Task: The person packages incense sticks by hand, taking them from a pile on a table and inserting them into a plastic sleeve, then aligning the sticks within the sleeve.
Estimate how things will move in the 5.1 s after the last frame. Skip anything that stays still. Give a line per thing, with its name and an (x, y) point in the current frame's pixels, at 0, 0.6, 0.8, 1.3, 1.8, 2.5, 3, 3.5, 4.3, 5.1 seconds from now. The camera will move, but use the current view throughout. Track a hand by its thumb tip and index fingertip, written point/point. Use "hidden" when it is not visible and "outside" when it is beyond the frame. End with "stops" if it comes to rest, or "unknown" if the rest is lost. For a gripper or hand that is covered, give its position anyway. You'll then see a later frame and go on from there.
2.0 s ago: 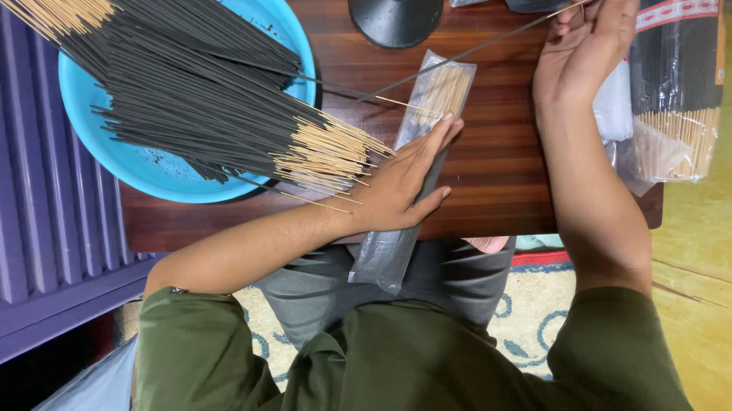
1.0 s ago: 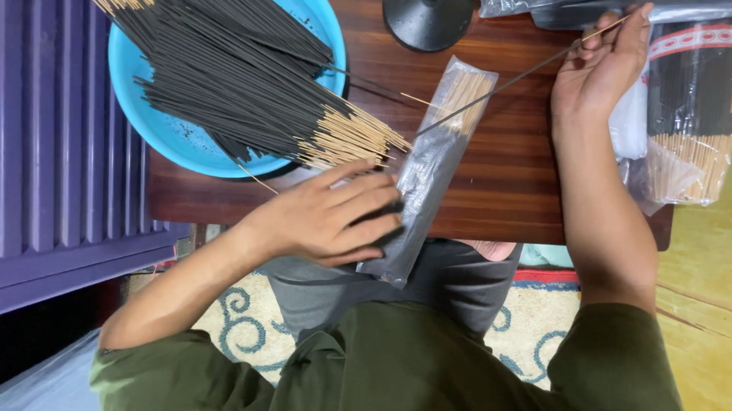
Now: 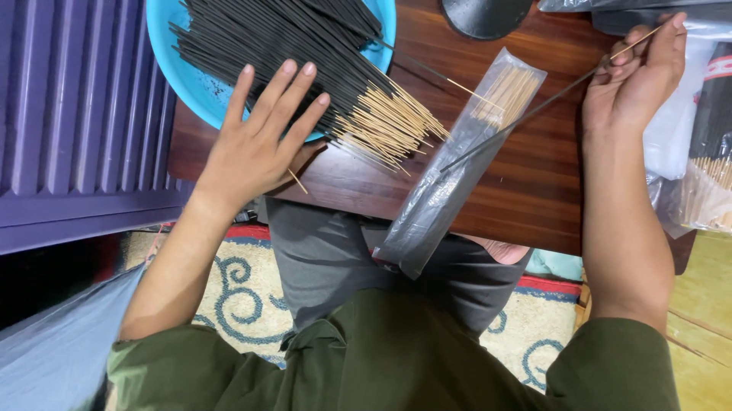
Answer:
blue plastic basin of incense sticks: (271, 37) (284, 23) (289, 17) (312, 4) stops
black incense stick: (552, 98) (554, 99) (550, 99) (544, 101) (564, 98) (570, 72) (612, 54) (599, 58) (538, 70) (530, 81)
left hand: (300, 119)/(328, 94) (344, 89)/(376, 64) (362, 79)/(390, 44) (421, 134)/(448, 84) (486, 170)/(488, 145) (498, 152)/(513, 117) (482, 167)/(495, 132) (483, 179)/(487, 145) (479, 205)/(486, 197) (466, 240)/(456, 232)
right hand: (680, 18)/(663, 24) (688, 18)/(667, 23) (684, 19)/(661, 30) (676, 21)/(663, 28) (675, 17)/(666, 33) (631, 26)/(632, 29) (714, 42)/outside (656, 35)/(676, 49) (552, 42)/(580, 49) (557, 54)/(565, 70)

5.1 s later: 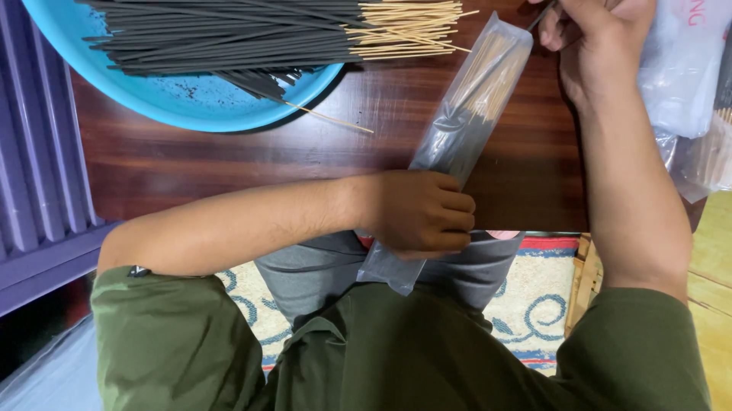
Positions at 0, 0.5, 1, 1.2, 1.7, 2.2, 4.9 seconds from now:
clear plastic sleeve of incense sticks: (446, 156) (450, 154) (449, 153) (449, 154) (444, 156) (417, 156) (414, 161)
black incense stick: (523, 34) (502, 52) (483, 68) (476, 74) (451, 100) (426, 114) hidden
left hand: (465, 249)/(453, 238) (464, 241)/(455, 231) (470, 234)/(454, 224) (472, 232)/(453, 224) (469, 233)/(452, 224) (469, 234)/(453, 219) (463, 135)/(468, 74)

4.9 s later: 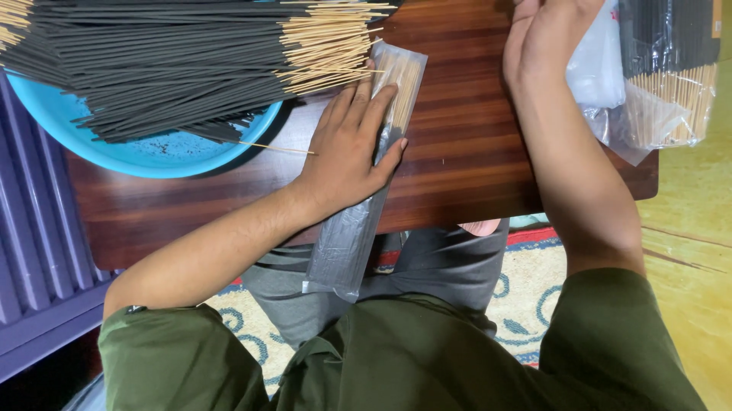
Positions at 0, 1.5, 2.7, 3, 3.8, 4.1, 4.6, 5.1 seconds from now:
clear plastic sleeve of incense sticks: (366, 171) (358, 220) (364, 223) (367, 219) (371, 212) (373, 214) (373, 217) (365, 223)
black incense stick: hidden (453, 40) (482, 41) (471, 41) (416, 107) (425, 111) (386, 195) (382, 192)
left hand: (402, 141)/(392, 88) (402, 139)/(384, 149) (404, 142)/(397, 150) (401, 139)/(396, 143) (392, 153)/(391, 155) (394, 160)/(392, 163) (388, 176)/(390, 173) (389, 163)/(390, 163)

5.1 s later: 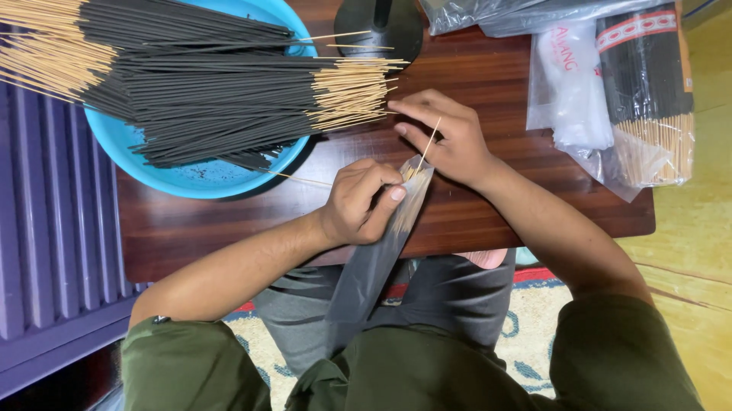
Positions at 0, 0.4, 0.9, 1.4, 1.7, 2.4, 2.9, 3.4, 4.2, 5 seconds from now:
black incense stick: hidden (295, 121) (416, 83) (386, 102) (373, 128) (362, 139) (417, 97) (347, 135) (381, 106) (364, 136)
right hand: (396, 125)/(389, 103) (410, 113)/(405, 110) (547, 56)/(531, 61) (457, 100)/(465, 79) (455, 139)/(431, 122) (430, 167)/(406, 169) (484, 99)/(473, 68) (420, 151)/(396, 150) (445, 121)/(428, 96) (421, 144)/(411, 125)

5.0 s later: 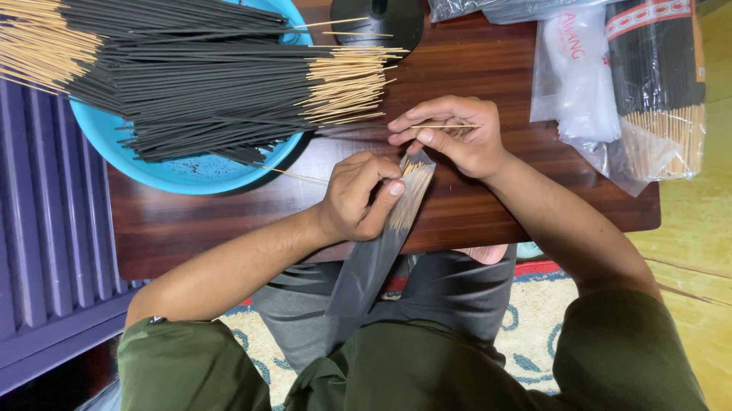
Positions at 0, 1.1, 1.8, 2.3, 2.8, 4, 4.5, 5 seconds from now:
black incense stick: (360, 128) (422, 76) (429, 82) (427, 86) (426, 87) (428, 87) (424, 83) (427, 79)
right hand: (420, 137)/(410, 116) (470, 67)/(475, 56) (449, 82)/(456, 63) (446, 85)/(448, 66) (443, 86)/(441, 72) (425, 95)/(418, 82) (439, 84)/(429, 74) (484, 60)/(470, 55)

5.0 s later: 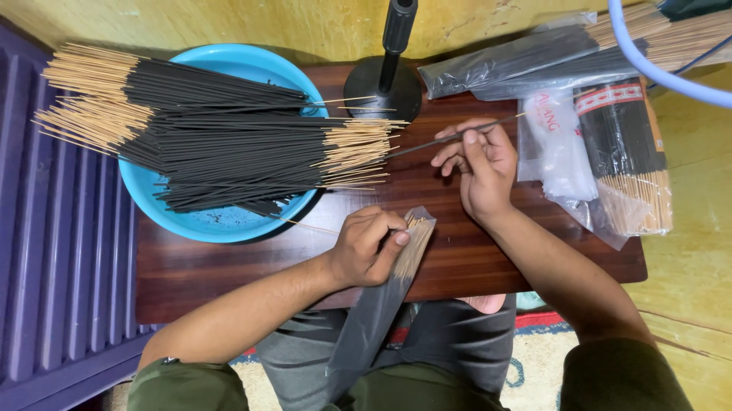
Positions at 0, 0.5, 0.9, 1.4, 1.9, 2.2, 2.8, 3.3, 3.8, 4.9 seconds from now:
black incense stick: (426, 145) (487, 127) (505, 121) (476, 128) (473, 127) (472, 136) (459, 137) (450, 139) (448, 140) (445, 157)
right hand: (472, 132)/(461, 127) (505, 116)/(496, 117) (521, 111)/(511, 111) (489, 116)/(481, 114) (477, 122)/(470, 122) (484, 123)/(475, 121) (454, 153)/(444, 150) (443, 160)/(434, 157) (444, 146)/(442, 145) (448, 159)/(484, 91)

